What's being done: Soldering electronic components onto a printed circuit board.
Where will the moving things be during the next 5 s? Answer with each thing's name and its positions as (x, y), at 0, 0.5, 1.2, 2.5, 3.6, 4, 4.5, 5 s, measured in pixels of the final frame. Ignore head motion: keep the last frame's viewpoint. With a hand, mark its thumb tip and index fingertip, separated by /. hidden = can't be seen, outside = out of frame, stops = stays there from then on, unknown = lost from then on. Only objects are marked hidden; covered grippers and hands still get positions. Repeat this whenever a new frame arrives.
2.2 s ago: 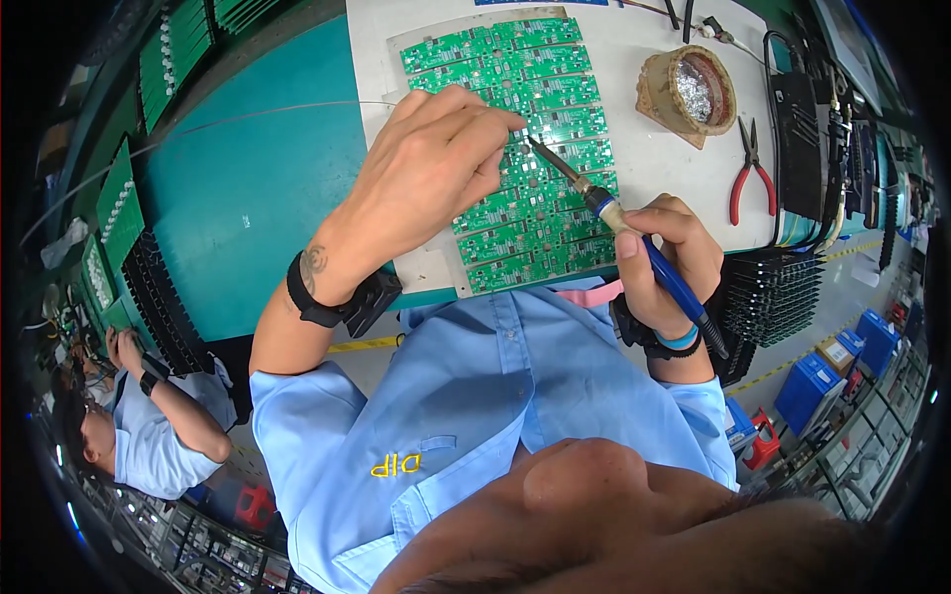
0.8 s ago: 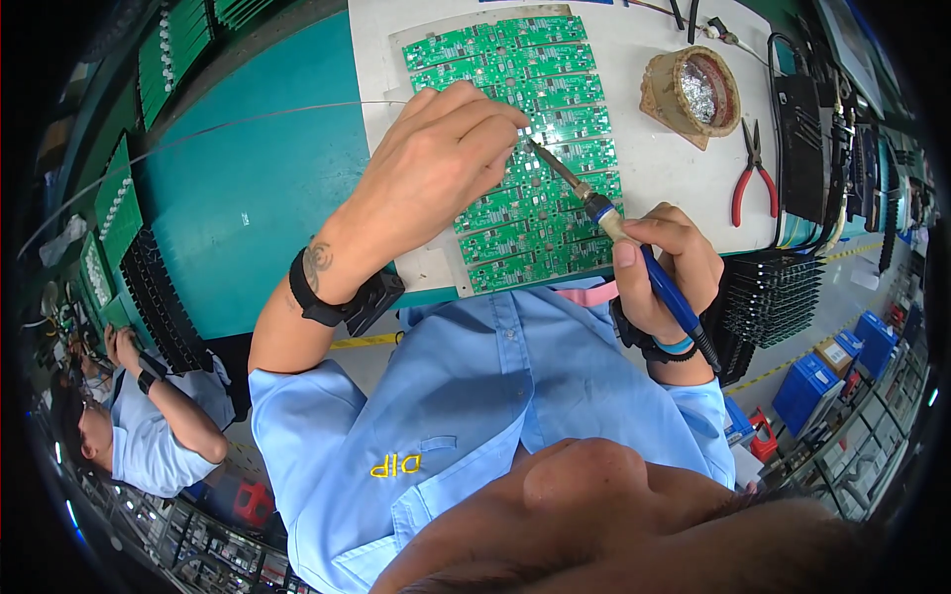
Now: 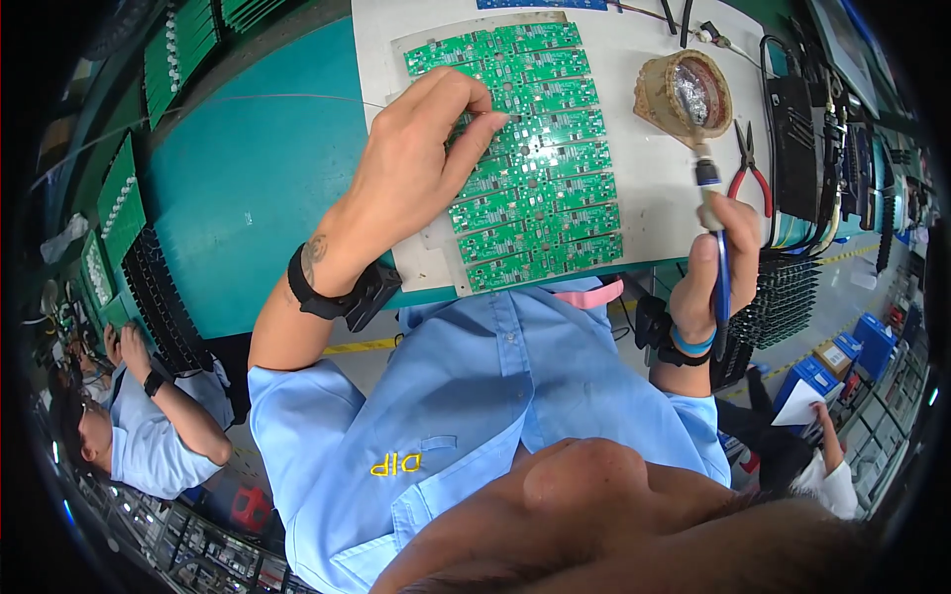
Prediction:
blue-handled soldering iron: (712, 217) (618, 218) (609, 214) (612, 221) (645, 231) (619, 218) (613, 216) (657, 211)
long thin solder wire: (253, 97) (261, 113) (266, 163) (262, 121) (252, 87) (257, 106) (256, 106) (338, 131)
left hand: (487, 126)/(480, 114) (486, 142)/(497, 128) (486, 148)/(492, 135) (494, 147)/(501, 133) (487, 138)/(494, 125) (497, 145)/(500, 134) (492, 145)/(499, 133) (488, 122)/(482, 111)
right hand: (705, 227)/(714, 191) (619, 229)/(618, 205) (609, 227)/(606, 202) (611, 232)/(611, 204) (661, 243)/(655, 207) (617, 225)/(615, 200) (614, 225)/(611, 200) (644, 224)/(644, 187)

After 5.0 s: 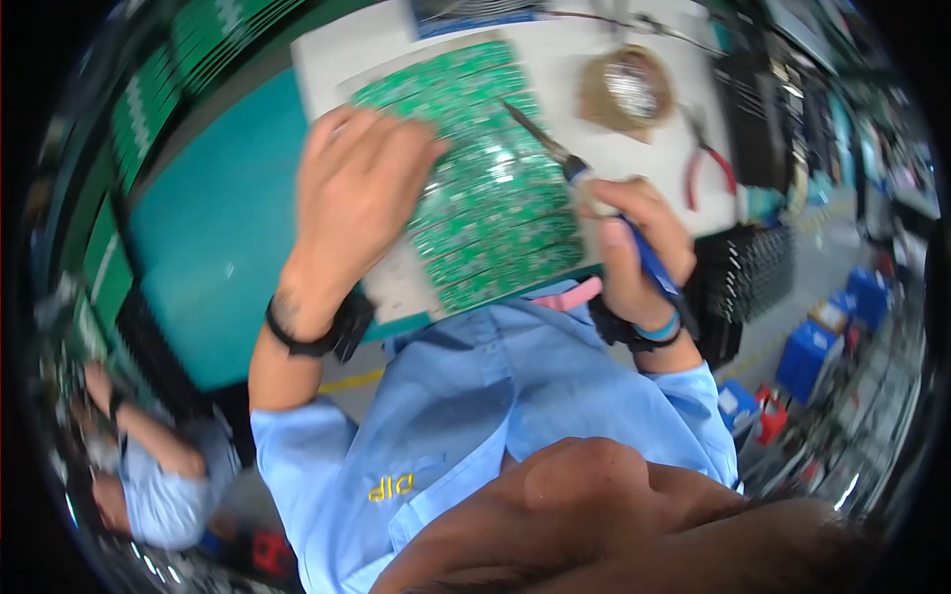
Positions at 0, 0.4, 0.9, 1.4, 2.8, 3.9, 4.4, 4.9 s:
blue-handled soldering iron: (603, 206) (543, 209) (580, 209) (565, 203) (587, 206) (565, 204) stops
long thin solder wire: (293, 183) (379, 206) (343, 157) (291, 226) (236, 170) (239, 177) (238, 167) (233, 165)
left hand: (431, 151)/(422, 143) (473, 231)/(476, 227) (289, 160)/(263, 57) (443, 214)/(452, 178) (430, 155)/(440, 136) (433, 155)/(450, 127) (432, 156)/(435, 144) unknown
right hand: (593, 221)/(587, 186) (506, 247)/(529, 189) (555, 235)/(570, 194) (547, 230)/(567, 202) (585, 213)/(594, 191) (558, 208)/(567, 185) unknown

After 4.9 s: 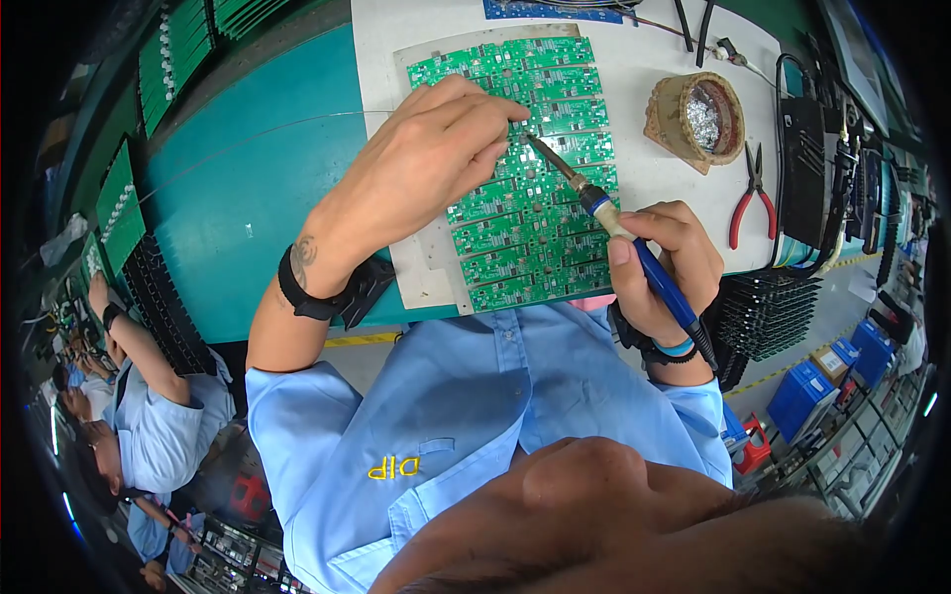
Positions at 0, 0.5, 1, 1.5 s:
blue-handled soldering iron: (621, 232) (641, 240) (714, 235) (619, 217)
right hand: (612, 235)/(628, 215) (635, 247)/(651, 224) (706, 247)/(724, 219) (619, 230)/(621, 199)

